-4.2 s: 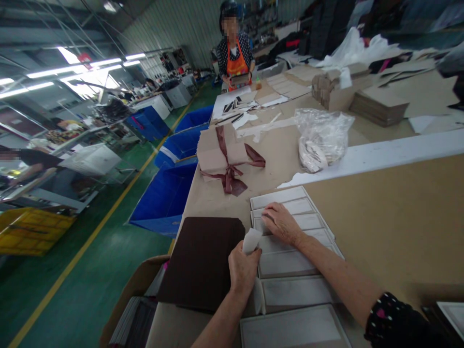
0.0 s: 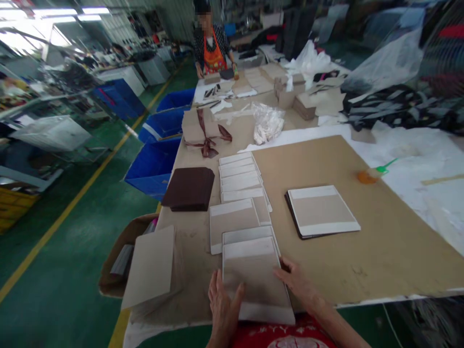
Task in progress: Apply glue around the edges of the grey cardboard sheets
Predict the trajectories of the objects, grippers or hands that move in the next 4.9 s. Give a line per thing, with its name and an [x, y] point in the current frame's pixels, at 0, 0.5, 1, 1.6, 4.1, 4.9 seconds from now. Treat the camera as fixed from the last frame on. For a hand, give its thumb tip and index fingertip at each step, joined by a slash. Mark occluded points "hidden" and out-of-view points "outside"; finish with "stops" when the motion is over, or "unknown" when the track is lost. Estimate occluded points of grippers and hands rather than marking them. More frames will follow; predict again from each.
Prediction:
grey cardboard panel with brown back: [255, 280] [244, 252] [228, 208] [317, 234] [294, 199] [294, 199]
grey cardboard panel with brown back: [248, 234] [248, 234] [248, 234] [248, 234] [248, 234] [252, 259]

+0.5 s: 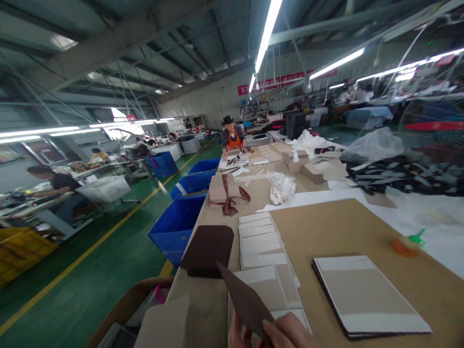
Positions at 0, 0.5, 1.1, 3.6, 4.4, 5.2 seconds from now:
grey cardboard panel with brown back: [278, 336] [262, 270] [364, 318] [325, 265] stops
grey cardboard panel with brown back: [278, 317] [278, 317] [278, 317] [278, 317] outside [337, 323]

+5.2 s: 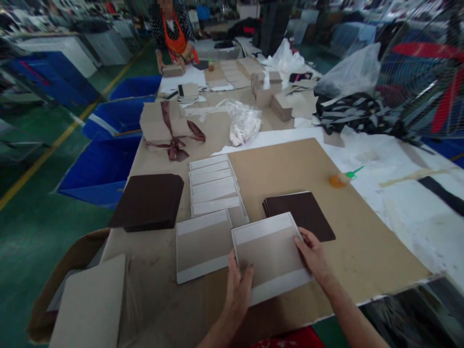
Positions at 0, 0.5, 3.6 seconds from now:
grey cardboard panel with brown back: [270, 257] [299, 219] hidden
grey cardboard panel with brown back: [235, 213] [235, 213] [218, 233]
left hand: [248, 265]/[236, 249] [283, 235]/[264, 214] [198, 244]/[185, 238]
right hand: [295, 238]/[294, 230] [313, 210]/[314, 206] [243, 231]/[245, 225]

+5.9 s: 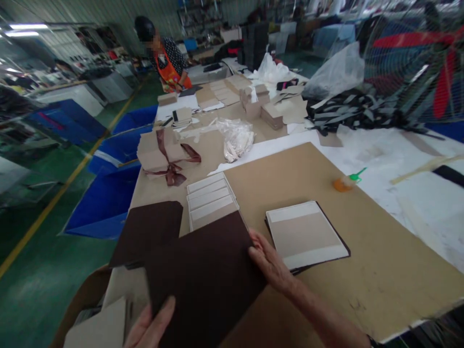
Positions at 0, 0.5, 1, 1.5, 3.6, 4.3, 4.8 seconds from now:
grey cardboard panel with brown back: [203, 280] [303, 234] [306, 234] [306, 234] hidden hidden hidden
grey cardboard panel with brown back: [215, 214] [215, 214] [216, 227] [227, 234] [313, 229] hidden hidden
grey cardboard panel with brown back: [212, 203] [212, 203] [212, 203] [212, 203] [249, 263] [306, 237] [306, 237]
grey cardboard panel with brown back: [209, 191] [209, 191] [209, 191] [209, 191] [209, 191] [209, 191] [205, 207]
left hand: [184, 286]/[186, 275] [279, 246]/[268, 230] [206, 245]/[193, 239] [215, 254]/[197, 247] [224, 268]/[219, 259] [211, 228]/[198, 222] unknown
right hand: [250, 251]/[247, 233] [327, 225]/[327, 219] [239, 230]/[238, 220] [253, 222]/[254, 221] [283, 239]/[278, 226] [253, 217]/[252, 208] [228, 204]/[231, 202]

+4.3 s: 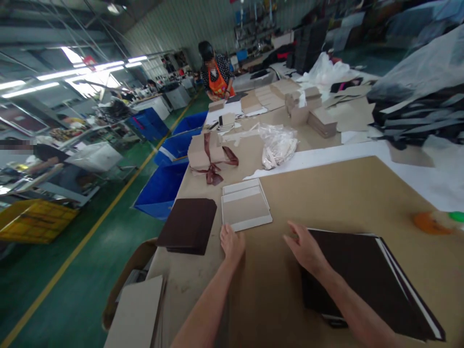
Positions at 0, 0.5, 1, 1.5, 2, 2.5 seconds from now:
grey cardboard panel with brown back: [246, 210] [240, 213] [332, 262] [356, 280] [355, 275] [366, 282]
right hand: [289, 234]/[288, 224] [261, 212]/[264, 211] [377, 279]/[374, 273] [404, 278]/[410, 272] [392, 265]/[394, 264] [334, 234]/[336, 225]

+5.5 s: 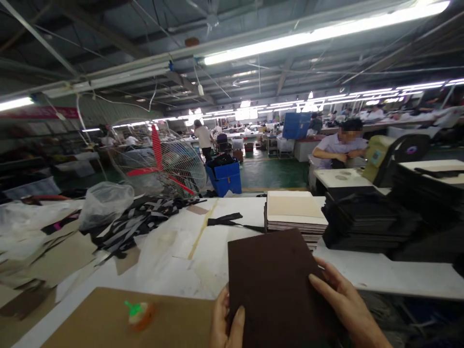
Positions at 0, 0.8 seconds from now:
grey cardboard panel with brown back: [279, 293] [297, 213]
right hand: [312, 272]/[305, 257] [314, 207]/[316, 206]

